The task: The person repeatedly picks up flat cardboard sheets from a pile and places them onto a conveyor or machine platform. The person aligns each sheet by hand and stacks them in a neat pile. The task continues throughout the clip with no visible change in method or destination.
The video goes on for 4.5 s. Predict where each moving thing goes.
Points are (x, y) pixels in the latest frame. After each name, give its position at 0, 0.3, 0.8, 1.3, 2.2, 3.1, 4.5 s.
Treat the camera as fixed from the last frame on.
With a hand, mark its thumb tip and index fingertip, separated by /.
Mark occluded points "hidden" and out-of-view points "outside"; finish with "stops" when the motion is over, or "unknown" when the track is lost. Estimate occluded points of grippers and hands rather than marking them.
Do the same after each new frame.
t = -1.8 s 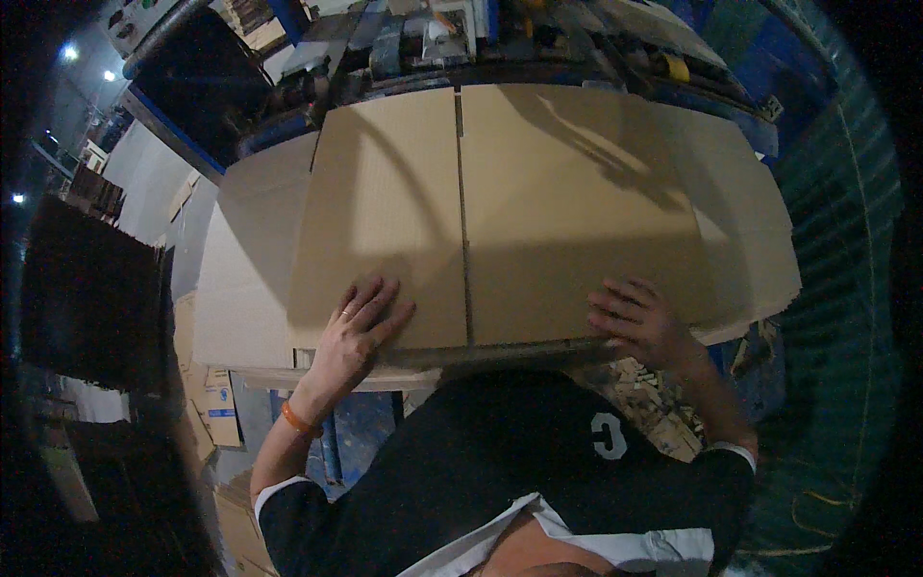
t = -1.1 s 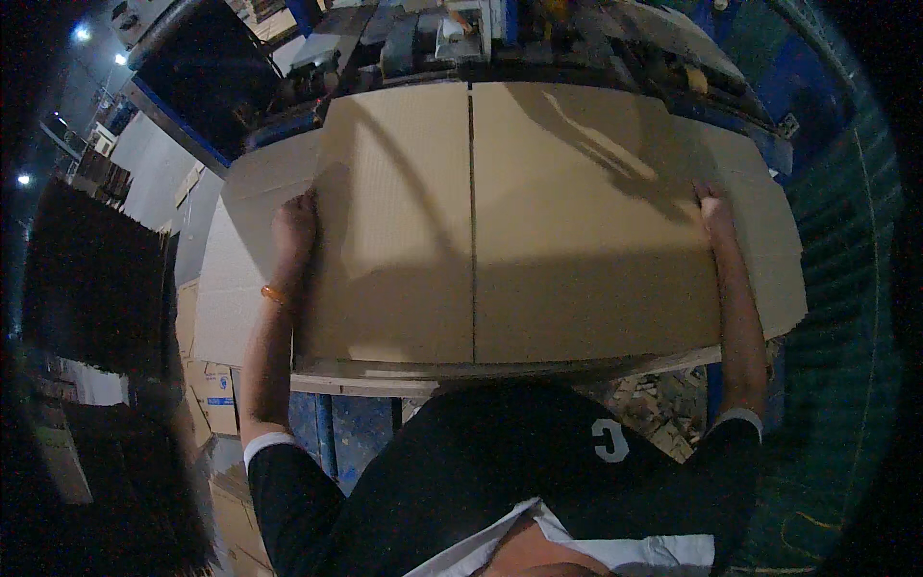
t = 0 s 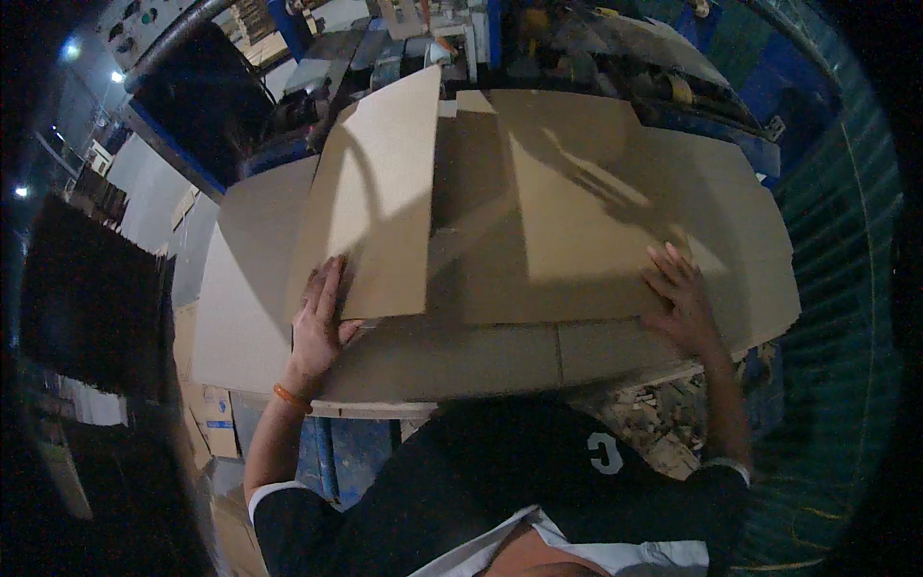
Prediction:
flat slotted cardboard sheet: (490, 209) (485, 146) (432, 68) hidden hidden hidden hidden
flat slotted cardboard sheet: (490, 361) (490, 361) (490, 361) (487, 271) (488, 258) (496, 250) (469, 103)
left hand: (371, 320)/(338, 258) (378, 199)/(357, 158) (230, 345)/(219, 354) (178, 364)/(175, 353) (366, 375)/(394, 344) (316, 205)/(313, 204) (369, 221)/(334, 175)
right hand: (647, 321)/(648, 268) (625, 219)/(627, 187) (744, 307)/(765, 300) (794, 290)/(806, 277) (623, 376)/(611, 355) (676, 190)/(683, 189) (642, 227)/(653, 188)

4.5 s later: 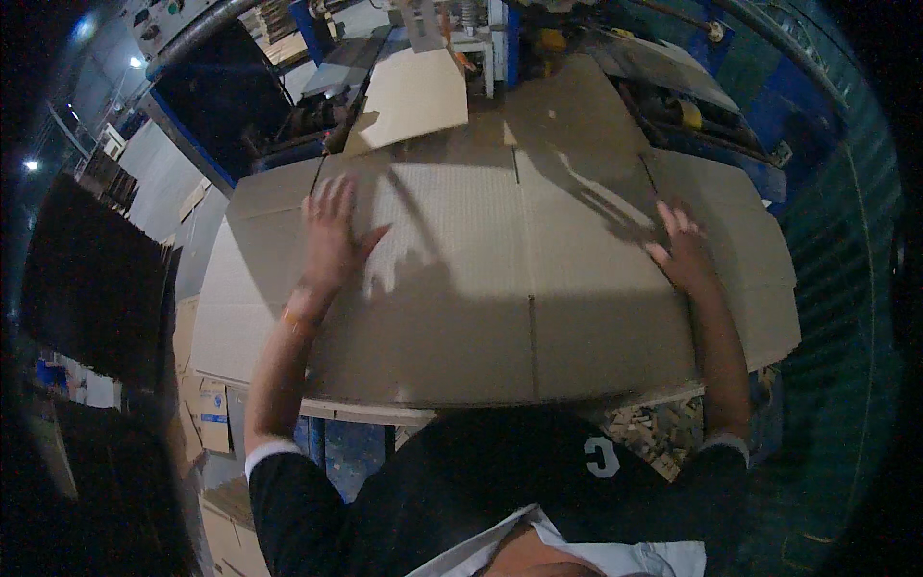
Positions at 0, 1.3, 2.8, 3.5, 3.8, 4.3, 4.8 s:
flat slotted cardboard sheet: (490, 281) (512, 290) (443, 67) hidden hidden hidden hidden
flat slotted cardboard sheet: hidden (261, 283) (261, 283) (484, 278) (492, 272) (499, 214) (500, 109)
left hand: (380, 227)/(349, 178) (337, 384)/(335, 348) (203, 336)/(200, 336) (220, 338)/(217, 325) (354, 373)/(369, 351) (360, 311)/(371, 265) (318, 231)/(281, 199)
right hand: (650, 247)/(662, 209) (631, 422)/(619, 409) (743, 326)/(761, 326) (729, 373)/(758, 348) (604, 393)/(594, 382) (604, 325)/(604, 264) (664, 257)/(676, 225)

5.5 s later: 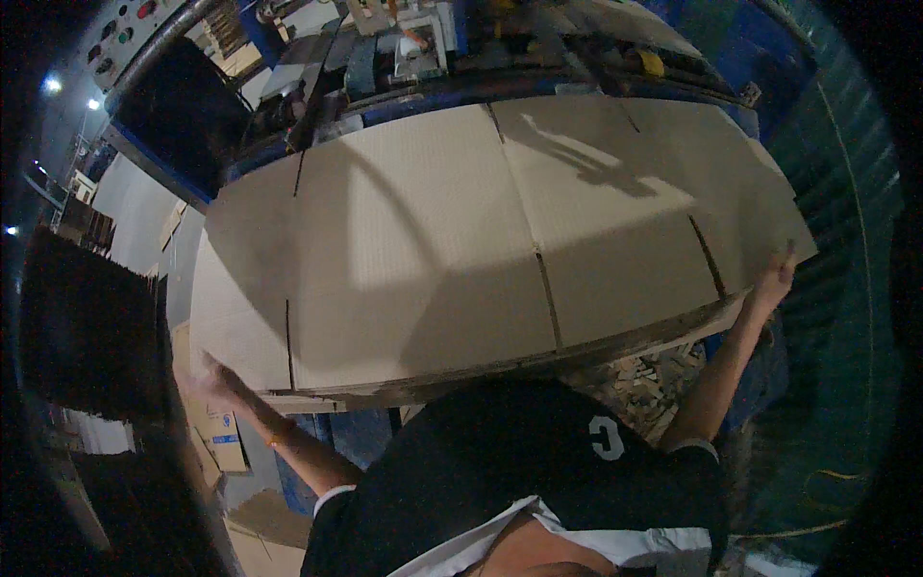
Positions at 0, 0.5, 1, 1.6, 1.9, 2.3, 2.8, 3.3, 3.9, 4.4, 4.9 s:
flat slotted cardboard sheet: (469, 242) (468, 250) (474, 238) (467, 207) (450, 132) (418, 69) hidden hidden hidden hidden hidden
flat slotted cardboard sheet: hidden hidden (240, 283) (240, 283) (240, 283) (240, 283) (425, 259) (453, 239) (473, 256) (464, 217) (459, 130)
left hand: (199, 351)/(176, 360) (202, 369)/(198, 351) (369, 355)/(391, 321) (361, 328)/(376, 289) (367, 192)/(361, 150) (230, 323)/(196, 338) (234, 357)/(213, 367) (139, 314)/(115, 315) (357, 384)/(367, 349) (357, 343)/(376, 305) (365, 189)/(372, 152)
right hand: (771, 249)/(788, 240) (796, 288)/(809, 270) (615, 347)/(598, 329) (600, 304)/(592, 258) (563, 186)/(560, 151) (719, 244)/(739, 229) (755, 253)/(757, 247) (782, 257)/(792, 261) (615, 360)/(602, 349) (606, 314)/(593, 284) (560, 182)/(557, 147)

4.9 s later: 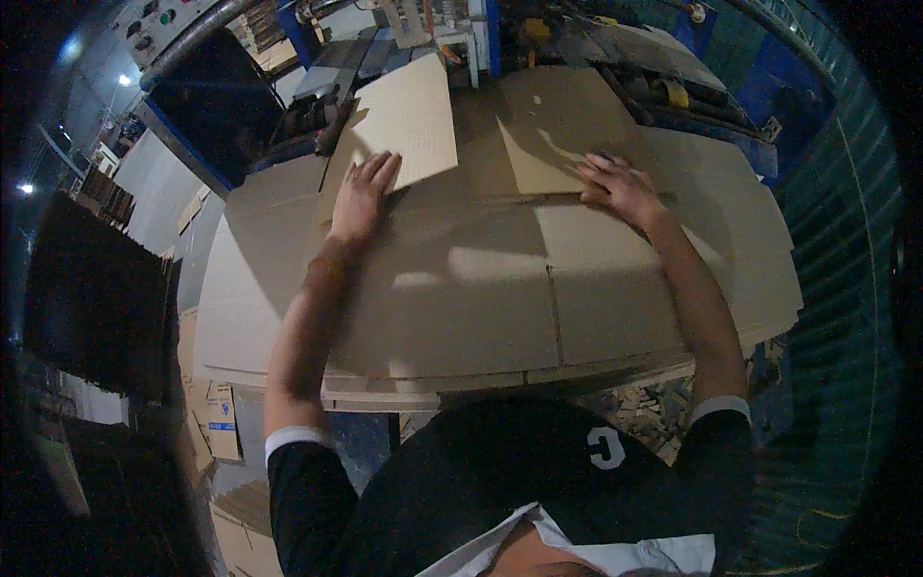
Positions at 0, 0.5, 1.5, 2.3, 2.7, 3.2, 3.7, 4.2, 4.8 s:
flat slotted cardboard sheet: (487, 141) (477, 61) hidden hidden hidden hidden hidden hidden hidden
flat slotted cardboard sheet: (490, 286) (490, 286) (495, 265) (493, 205) (481, 117) (431, 57) hidden hidden hidden
flat slotted cardboard sheet: hidden hidden hidden (492, 267) (492, 267) (492, 267) (486, 258) (482, 249) (501, 261)
left hand: (390, 191)/(400, 155) (225, 337)/(208, 344) (190, 326)/(189, 311) (386, 308)/(405, 268) (389, 179)/(381, 136) (237, 345)/(212, 355) (177, 369)/(162, 368) (180, 336)/(181, 323) (364, 376)/(390, 348)
right hand: (583, 202)/(583, 166) (737, 298)/(763, 291) (821, 297)/(830, 281) (625, 301)/(614, 267) (600, 188)/(600, 150) (741, 299)/(757, 293) (789, 295)/(794, 290) (803, 278)/(807, 269) (614, 380)/(601, 361)

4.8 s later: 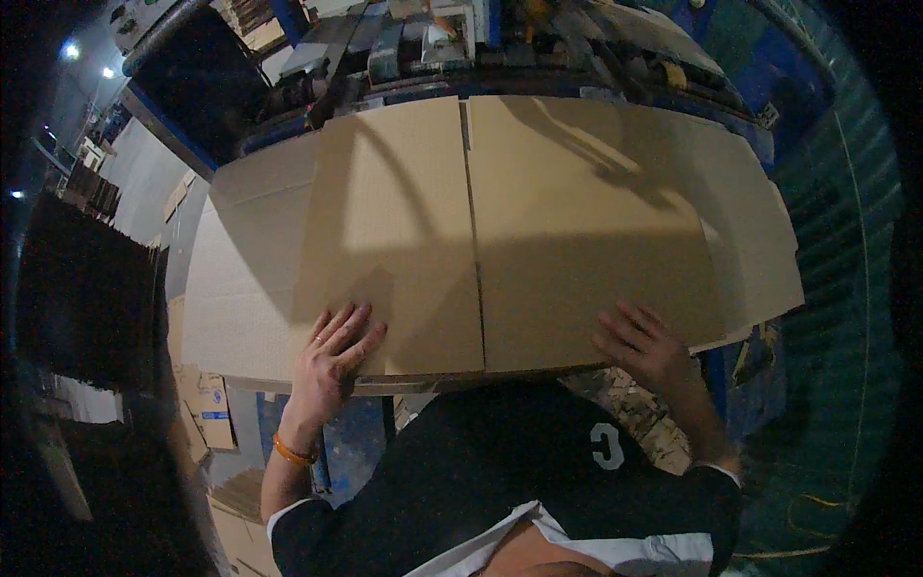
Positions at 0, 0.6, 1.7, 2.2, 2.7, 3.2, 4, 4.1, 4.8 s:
flat slotted cardboard sheet: (498, 235) (499, 220) (498, 213) (482, 158) (460, 60) hidden hidden hidden hidden
flat slotted cardboard sheet: (242, 260) (242, 260) (242, 260) (242, 260) (242, 260) (470, 241) (504, 253) (502, 244) (484, 135)
left hand: (357, 357)/(383, 326) (293, 200)/(298, 206) (389, 351)/(370, 281) (336, 271)/(334, 230) (304, 233)/(267, 206) (215, 313)/(194, 319) (331, 362)/(333, 332) (378, 357)/(395, 327) (383, 195)/(391, 154)
right hand: (614, 357)/(601, 338) (694, 183)/(694, 191) (656, 333)/(660, 271) (638, 259)/(639, 204) (701, 222)/(709, 191) (757, 280)/(769, 273) (660, 363)/(658, 354) (647, 360)/(637, 353) (617, 204)/(613, 173)

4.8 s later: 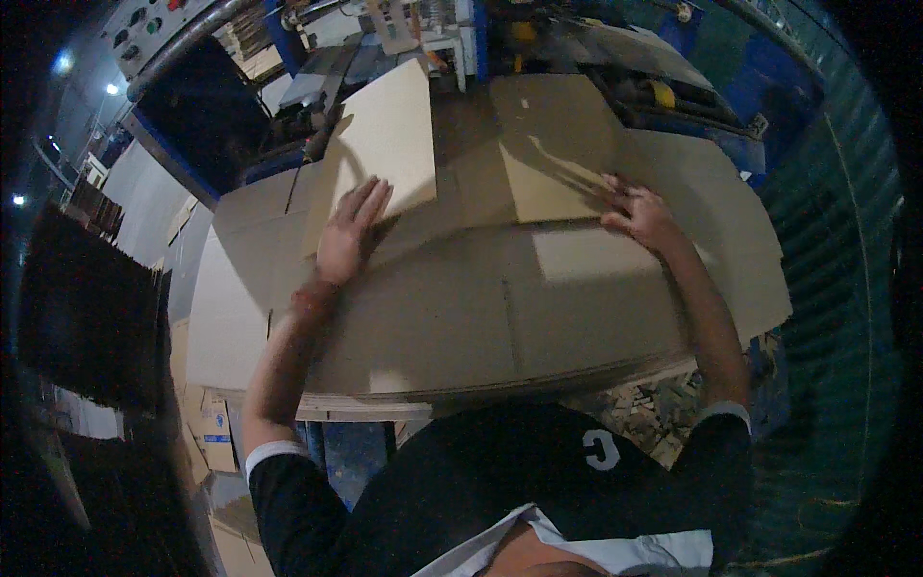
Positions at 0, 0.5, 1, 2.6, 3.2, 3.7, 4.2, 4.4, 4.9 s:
flat slotted cardboard sheet: (473, 162) (469, 79) hidden hidden hidden hidden hidden hidden hidden
flat slotted cardboard sheet: (476, 303) (476, 303) (498, 260) (473, 278) (474, 248) (475, 163) (465, 76) hidden hidden
flat slotted cardboard sheet: hidden hidden hidden (236, 297) (236, 297) (236, 297) (236, 297) (236, 297) (487, 265)
left hand: (377, 223)/(384, 182) (259, 273)/(225, 255) (210, 342)/(183, 351) (288, 384)/(283, 354) (361, 362)/(384, 328) (377, 236)/(375, 194) (241, 297)/(222, 286) (217, 357)/(214, 353) (186, 345)/(165, 350)
right hand: (609, 224)/(604, 193) (689, 250)/(711, 224) (745, 268)/(757, 258) (646, 378)/(642, 363) (595, 356)/(586, 330) (577, 235)/(573, 198) (701, 261)/(729, 242) (729, 299)/(757, 296) (799, 262)/(809, 252)

